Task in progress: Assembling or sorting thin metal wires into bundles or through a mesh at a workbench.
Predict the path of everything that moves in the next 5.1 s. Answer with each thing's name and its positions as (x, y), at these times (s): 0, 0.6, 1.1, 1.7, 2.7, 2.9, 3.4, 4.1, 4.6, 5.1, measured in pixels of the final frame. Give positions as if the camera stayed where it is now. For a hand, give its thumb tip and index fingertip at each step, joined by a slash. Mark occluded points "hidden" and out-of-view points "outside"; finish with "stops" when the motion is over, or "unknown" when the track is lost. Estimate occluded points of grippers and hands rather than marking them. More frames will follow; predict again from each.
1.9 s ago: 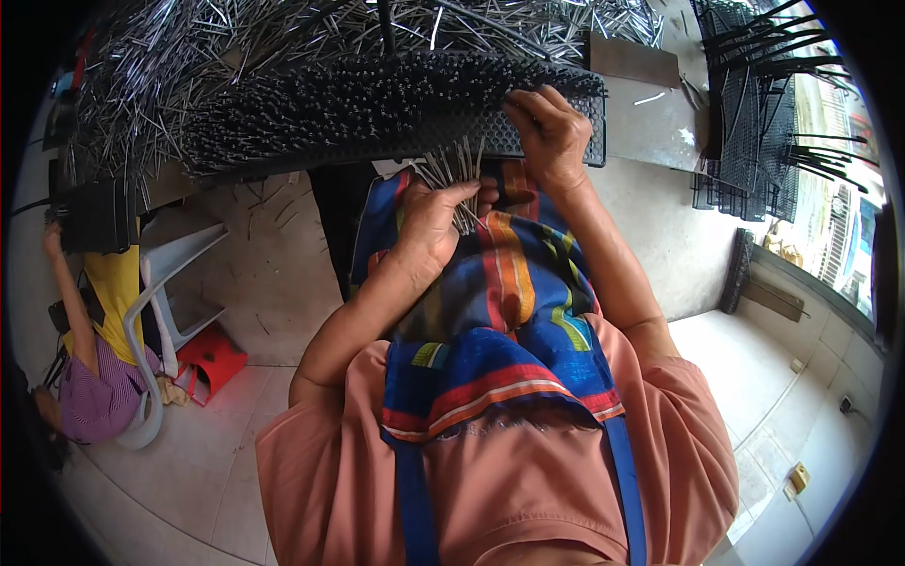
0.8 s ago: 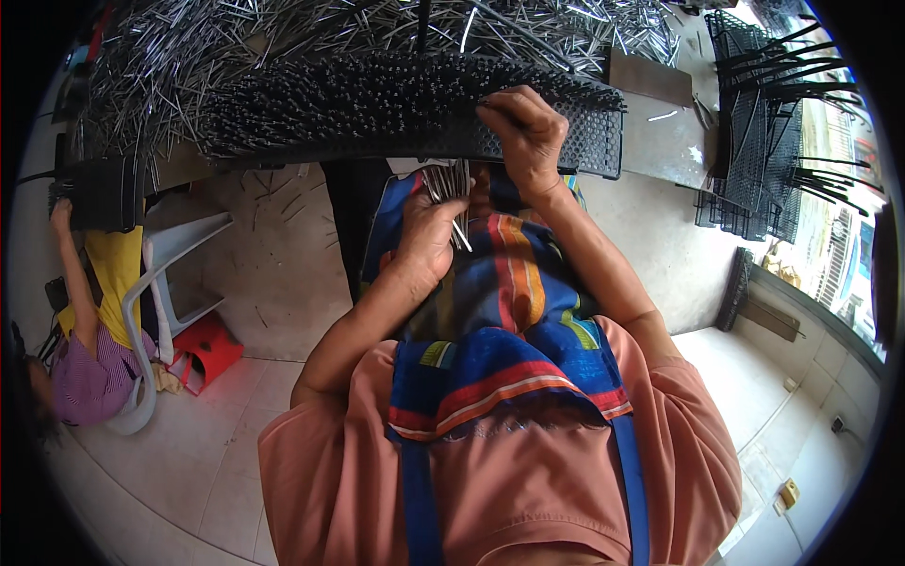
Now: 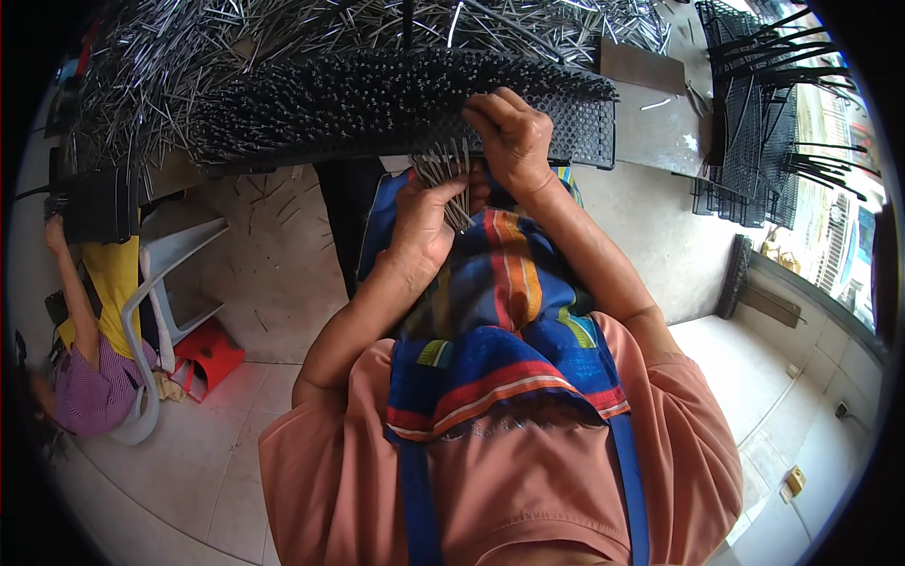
bundle of thin metal strips: (448, 178) (450, 177) (458, 201) (456, 184) (463, 184) (467, 180) (473, 183) (472, 174) (470, 182) (485, 184)
left hand: (465, 177)/(466, 162) (465, 172)/(471, 159) (469, 208)/(476, 189) (473, 190)/(474, 170) (479, 180)/(483, 172) (483, 181)/(486, 168) (486, 187)/(490, 174) (484, 174)/(488, 162) (481, 180)/(490, 171) (494, 188)/(500, 175)
right hand: (474, 112)/(474, 103) (472, 125)/(476, 115) (508, 101)/(515, 96) (492, 107)/(498, 99) (527, 100)/(529, 97) (521, 106)/(523, 102) (505, 109)/(504, 100) (500, 117)/(504, 108) (544, 111)/(546, 109) (535, 105)/(538, 100)

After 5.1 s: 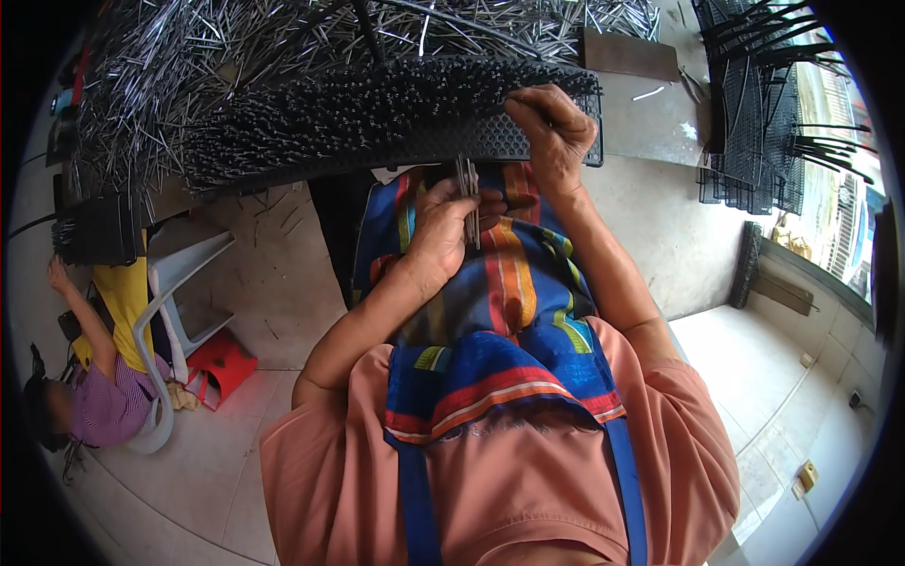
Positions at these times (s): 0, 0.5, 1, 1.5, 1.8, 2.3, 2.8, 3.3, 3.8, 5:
bundle of thin metal strips: (468, 191) (473, 181) (514, 167) (524, 145) (515, 150) (519, 155) (528, 140) hidden hidden hidden
left hand: (478, 194)/(483, 180) (479, 182)/(484, 174) (521, 174)/(537, 178) (530, 156)/(543, 160) (522, 165)/(533, 156) (522, 164)/(533, 159) (531, 149)/(541, 147) (533, 135)/(535, 136) (532, 148)/(538, 144) (177, 30)/(155, 15)
right hand: (510, 107)/(512, 102) (500, 118)/(505, 110) (529, 148)/(531, 154) (554, 128)/(552, 129) (580, 95)/(584, 89) (562, 89)/(564, 81) (561, 99)/(566, 94) (602, 93)/(603, 91) (579, 95)/(584, 87) (562, 133)/(565, 128)

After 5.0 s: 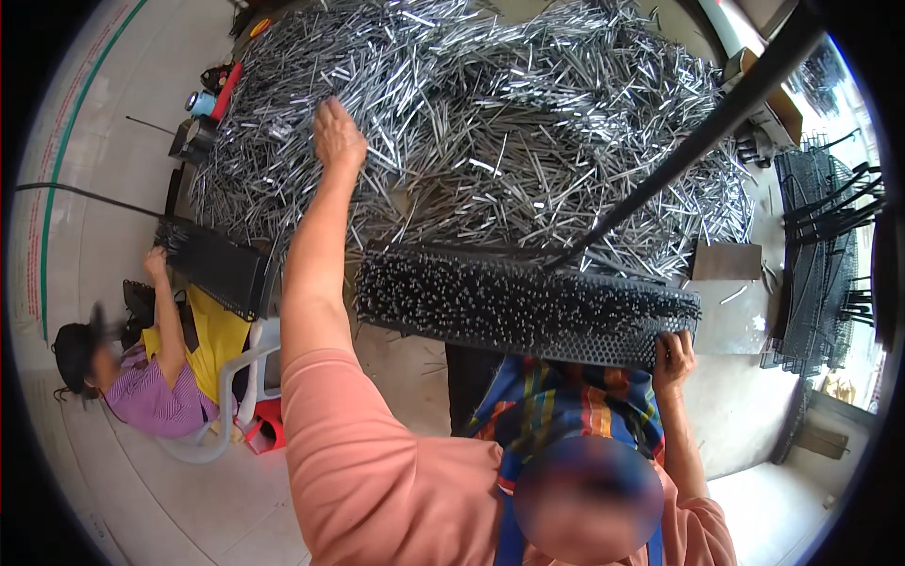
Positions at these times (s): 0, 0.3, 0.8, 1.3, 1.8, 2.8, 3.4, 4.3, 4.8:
bundle of thin metal strips: hidden hidden (355, 103) (424, 114) (580, 107) (568, 363) (616, 404) (634, 378) (633, 375)
left hand: (355, 128)/(336, 99) (348, 126)/(336, 102) (351, 122)/(345, 117) (440, 108)/(432, 100) (644, 138)/(628, 116) (588, 381)/(594, 360) (620, 426)/(632, 405) (641, 396)/(643, 380) (638, 390)/(641, 375)
right hand: (663, 340)/(666, 336) (663, 342)/(664, 339) (662, 341)/(662, 339) (680, 295)/(684, 294) (618, 113)/(583, 115) (597, 342)/(593, 284) (656, 361)/(644, 354) (700, 316)/(702, 311) (687, 343)/(694, 324)

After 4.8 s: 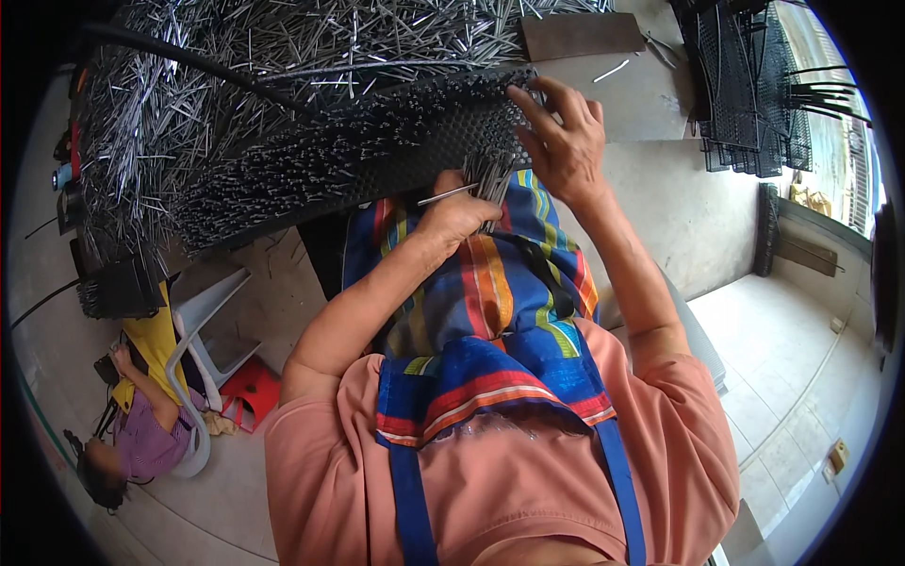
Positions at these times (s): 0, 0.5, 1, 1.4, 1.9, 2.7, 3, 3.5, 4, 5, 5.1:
bundle of thin metal strips: (485, 191) (493, 203) (487, 175) (489, 175) (487, 178) (483, 203) (472, 193) (474, 192) (471, 194) (445, 194) (444, 195)
left hand: (500, 208)/(497, 188) (507, 231)/(511, 206) (514, 191)/(507, 171) (514, 191)/(507, 166) (514, 192)/(504, 161) (509, 222)/(508, 199) (500, 209)/(497, 186) (499, 206)/(494, 181) (497, 210)/(493, 186) (474, 208)/(467, 186) (474, 207)/(468, 186)
right hand: (523, 125)/(514, 96) (519, 132)/(518, 128) (550, 88)/(558, 73) (532, 91)/(527, 77) (519, 147)/(516, 144) (566, 91)/(564, 84) (540, 99)/(541, 89) (546, 89)/(547, 69) (508, 155)/(510, 150) (482, 110)/(480, 100) (482, 109)/(480, 99)

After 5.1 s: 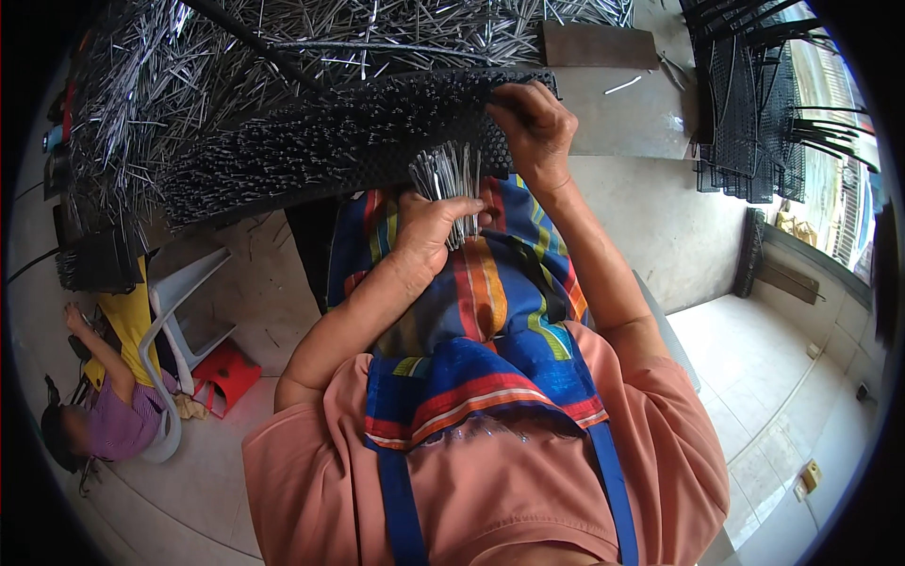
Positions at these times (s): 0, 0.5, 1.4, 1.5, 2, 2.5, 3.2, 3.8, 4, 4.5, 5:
right hand: (502, 106)/(501, 96) (485, 171)/(489, 169) (519, 105)/(523, 96) (514, 105)/(519, 92) (514, 128)/(519, 118) (515, 122)/(517, 120) (480, 111)/(480, 102) (480, 144)/(482, 136) (477, 156)/(480, 152) (501, 111)/(506, 103) (500, 113)/(498, 101)

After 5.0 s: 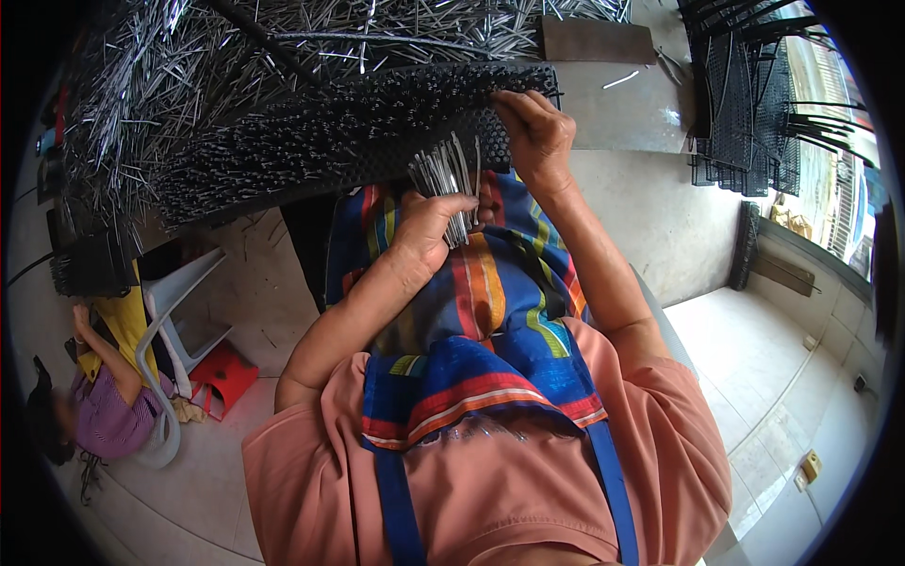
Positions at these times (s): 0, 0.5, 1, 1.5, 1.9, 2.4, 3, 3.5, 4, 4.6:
bundle of thin metal strips: (448, 184) (453, 185) (475, 196) (454, 185) (454, 184) (455, 180) (458, 181) (465, 180) (474, 175) (473, 173)
left hand: (473, 201)/(476, 179) (480, 208)/(484, 184) (497, 213)/(497, 202) (481, 205)/(482, 185) (480, 204)/(482, 183) (481, 195)/(484, 180) (488, 192)/(490, 176) (491, 197)/(491, 185) (498, 192)/(497, 182) (506, 190)/(503, 173)
right hand: (498, 105)/(496, 93) (490, 144)/(495, 142) (501, 160)/(508, 167) (560, 115)/(562, 111) (532, 99)/(537, 91) (502, 96)/(507, 87) (514, 146)/(518, 155) (543, 100)/(548, 90) (531, 94)/(535, 86) (538, 124)/(540, 132)

